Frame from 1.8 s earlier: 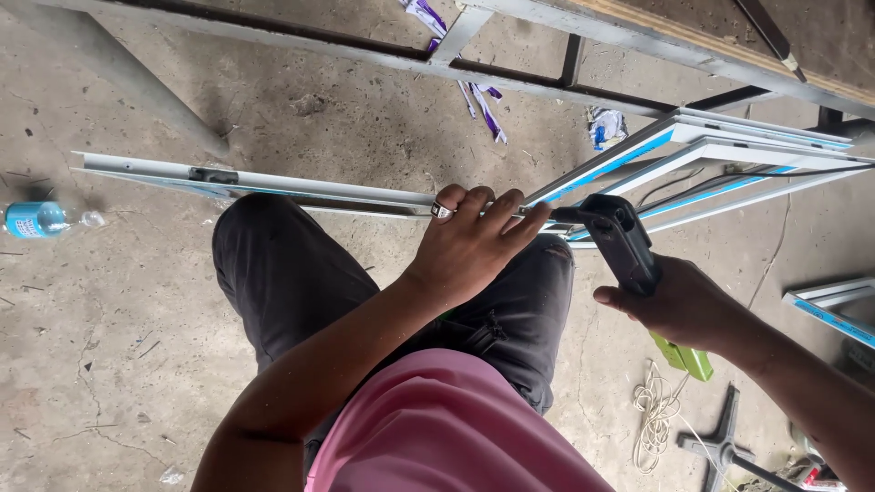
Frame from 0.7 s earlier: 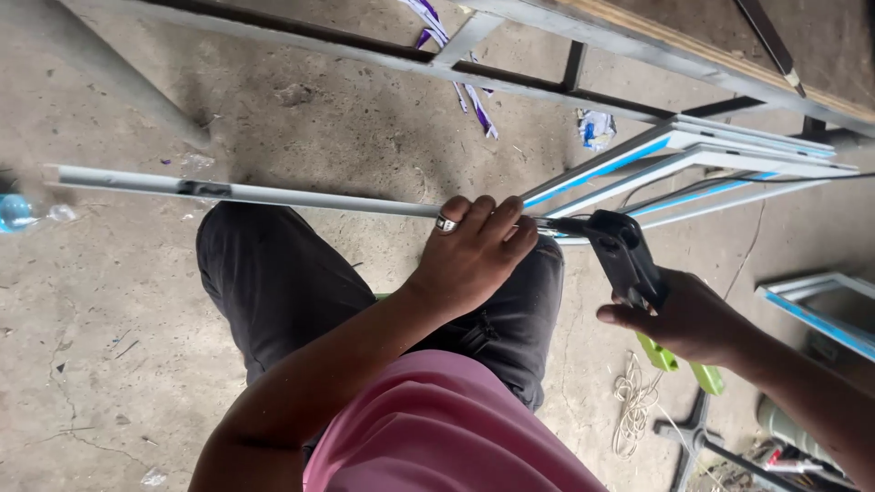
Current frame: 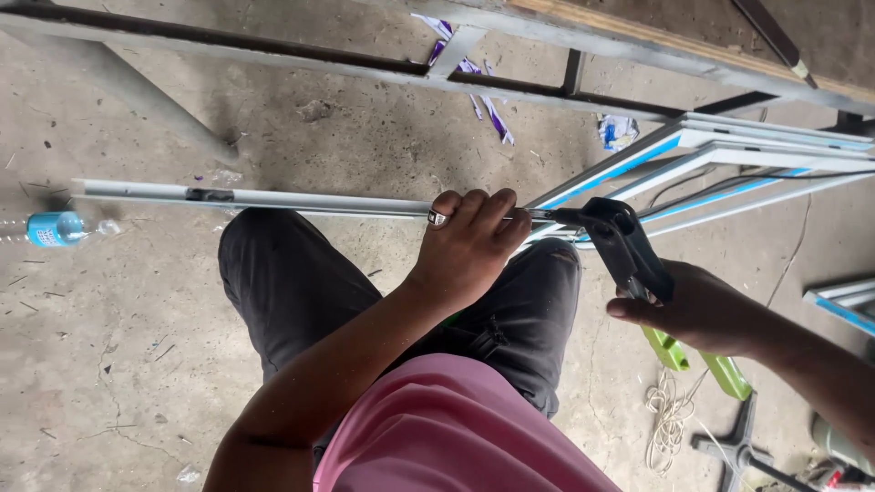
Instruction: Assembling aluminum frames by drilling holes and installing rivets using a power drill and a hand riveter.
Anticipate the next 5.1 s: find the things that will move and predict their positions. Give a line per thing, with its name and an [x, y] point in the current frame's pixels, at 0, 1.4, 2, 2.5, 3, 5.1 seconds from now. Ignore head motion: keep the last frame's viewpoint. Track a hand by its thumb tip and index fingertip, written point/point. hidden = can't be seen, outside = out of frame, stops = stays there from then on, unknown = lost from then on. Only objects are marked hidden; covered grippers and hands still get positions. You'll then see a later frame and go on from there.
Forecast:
hand riveter with green handles: [648, 284] [698, 259] [653, 329] [666, 327] [644, 332] [750, 385]
white aluminum frame with blue film: [328, 204] [341, 211] [353, 202] [351, 177] [369, 119] [375, 132]
left hand: [506, 213]/[516, 219] [488, 223]/[520, 221] [492, 203]/[550, 194] [466, 174]/[532, 158] [482, 128]/[498, 89] outside
right hand: [609, 307]/[627, 306] [646, 283]/[637, 296] [659, 364]/[672, 385] [657, 357]/[663, 374] [638, 360]/[642, 377] [776, 394]/[722, 377]

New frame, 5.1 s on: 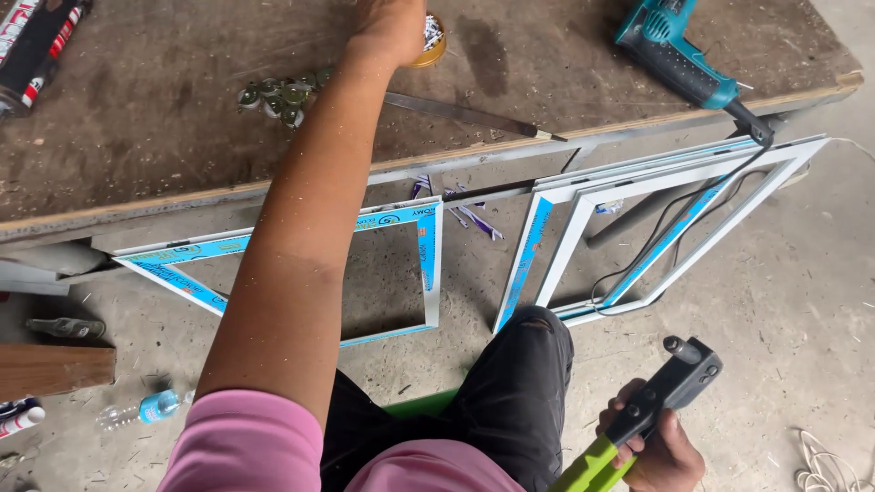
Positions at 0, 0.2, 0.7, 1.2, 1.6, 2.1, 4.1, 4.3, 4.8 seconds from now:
hand riveter with green handles: [643, 410] [608, 385] [509, 343] [502, 328] [472, 343] [449, 315] [118, 143] stops
white aluminum frame with blue film: [335, 271] [335, 271] [335, 271] [335, 271] [335, 271] [335, 271] [332, 245] [318, 241] [255, 295]
small blind rivet: hidden hidden [527, 242] [481, 251] [451, 257] [490, 213] hidden [252, 86] [252, 86]
left hand: [404, 43]/[417, 25] [415, 10]/[427, 25] [515, 235]/[521, 226] [480, 241]/[484, 236] [452, 252]/[458, 242] [445, 346]/[439, 344] [246, 254]/[132, 272] [200, 264]/[96, 264] [77, 337]/[92, 330]
right hand: [666, 413]/[619, 409] [630, 376]/[592, 378] [540, 316]/[500, 332] [499, 348]/[519, 337] [493, 355]/[530, 366] [525, 303]/[481, 296] [557, 259]/[584, 216] [531, 265]/[542, 224] [494, 275]/[490, 248]

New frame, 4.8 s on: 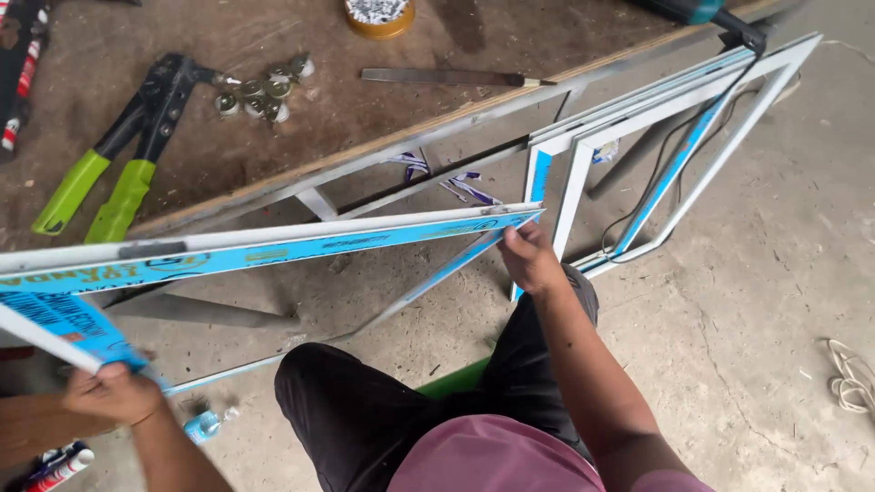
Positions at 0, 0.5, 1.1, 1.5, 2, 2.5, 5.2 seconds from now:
white aluminum frame with blue film: [273, 294] [313, 299] [344, 285] [352, 285] [350, 282] [348, 297] [339, 305]
teal power drill: [690, 8] [690, 8] [690, 8] [668, 42] [634, 92] [593, 153] hidden
left hand: [114, 359]/[126, 351] [210, 363]/[219, 357] [450, 244]/[419, 244] [449, 237]/[425, 233] [444, 253]/[429, 240] [448, 258]/[416, 264] [446, 262]/[424, 265]
right hand: [507, 230]/[497, 204] [457, 225]/[455, 218] [596, 106]/[592, 104] [615, 5]/outside unknown

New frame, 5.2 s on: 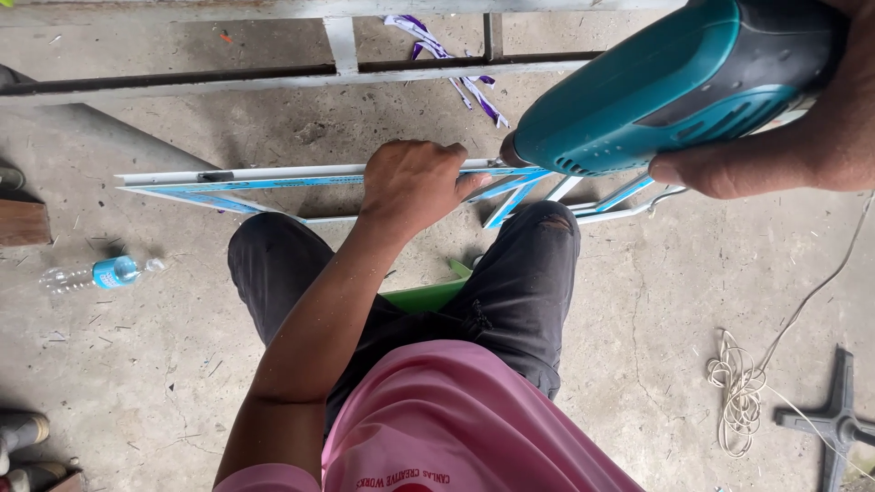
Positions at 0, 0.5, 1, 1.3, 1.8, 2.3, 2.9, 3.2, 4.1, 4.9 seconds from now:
hand riveter with green handles: hidden hidden hidden hidden outside [363, 114] [574, 226] [577, 230] [584, 219] [592, 216]
white aluminum frame with blue film: [335, 191] [347, 177] [337, 184] [334, 184] [298, 198] [330, 171] [321, 179] [321, 177] [312, 185] [313, 194]
small blind rivet: outside outside outside outside outside outside [497, 148] [501, 153] hidden hidden
left hand: [482, 179]/[450, 173] [483, 172]/[440, 169] [475, 168]/[428, 167] [473, 165]/[438, 159] [478, 155]/[447, 148] [477, 151]/[450, 142] [482, 168]/[444, 160] [483, 168]/[445, 163] [477, 173]/[435, 169] [474, 190]/[433, 182]

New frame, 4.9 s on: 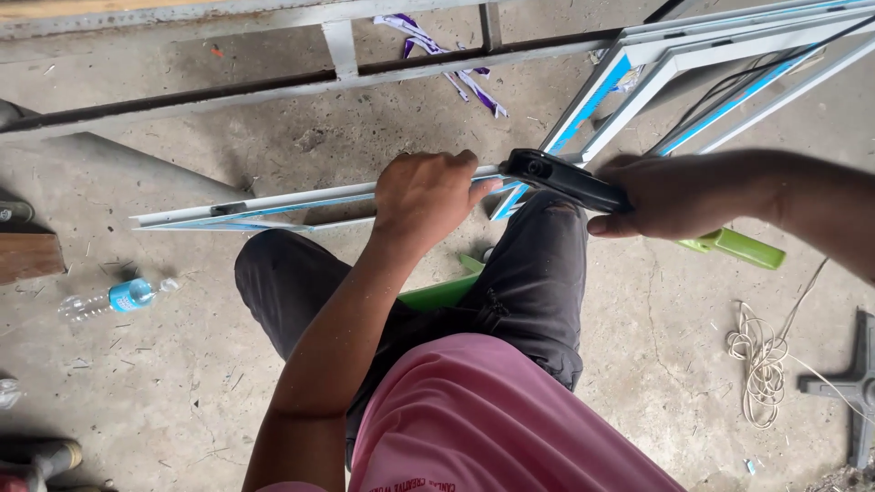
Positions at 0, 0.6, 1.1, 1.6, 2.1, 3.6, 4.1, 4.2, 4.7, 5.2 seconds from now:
hand riveter with green handles: [622, 205] [645, 211] [599, 201] [602, 195] [630, 201] [699, 263] [674, 285] [665, 286] [619, 248] [582, 250]
white aluminum frame with blue film: [335, 208] [329, 210] [333, 204] [325, 209] [335, 203] [368, 134] stops
small blind rivet: hidden hidden hidden hidden hidden hidden hidden hidden outside [657, 143]
left hand: [494, 188]/[452, 183] [496, 193]/[453, 191] [495, 188]/[455, 184] [496, 187]/[454, 184] [494, 186]/[453, 182] outside unknown
right hand: [589, 228]/[617, 226] [606, 230]/[662, 243] [580, 231]/[603, 217] [583, 230]/[609, 215] [613, 227]/[649, 229] [713, 271]/[698, 282] [693, 290]/[667, 290] [689, 286]/[656, 276] [670, 219]/[631, 239] [645, 212]/[577, 234]

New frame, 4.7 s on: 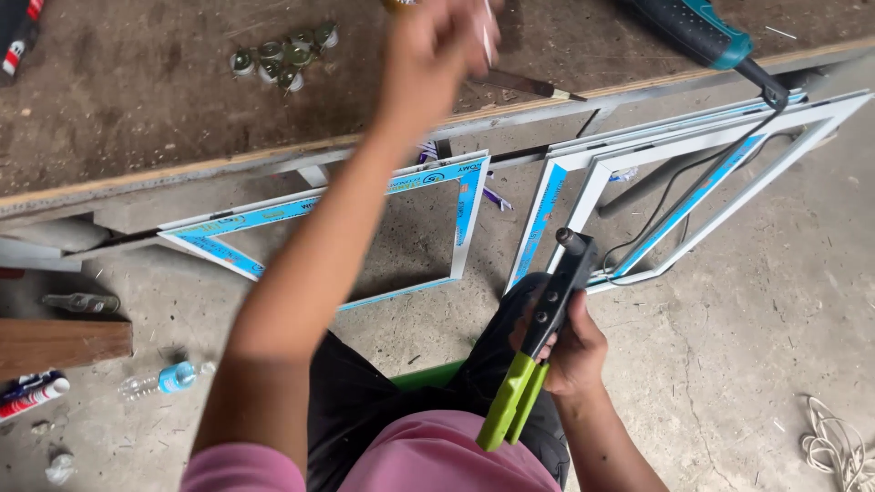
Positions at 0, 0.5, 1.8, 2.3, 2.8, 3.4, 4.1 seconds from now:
hand riveter with green handles: [544, 325] [507, 327] [649, 28] [579, 57] stops
white aluminum frame with blue film: [355, 232] [355, 232] [348, 241] [347, 254] [353, 264] [333, 264] [318, 299]
small blind rivet: [487, 44] [507, 238] hidden hidden hidden hidden hidden
left hand: [477, 37]/[483, 24] [497, 232]/[501, 223] [302, 214]/[328, 202] [300, 215]/[316, 225] [304, 245]/[317, 251] [359, 309]/[334, 291] [77, 295]/outside
right hand: [578, 298]/[547, 316] [549, 292]/[497, 312] [535, 10]/outside [433, 229]/[459, 180] [414, 277]/[423, 218] [420, 266]/[446, 247] [565, 273]/[521, 243]

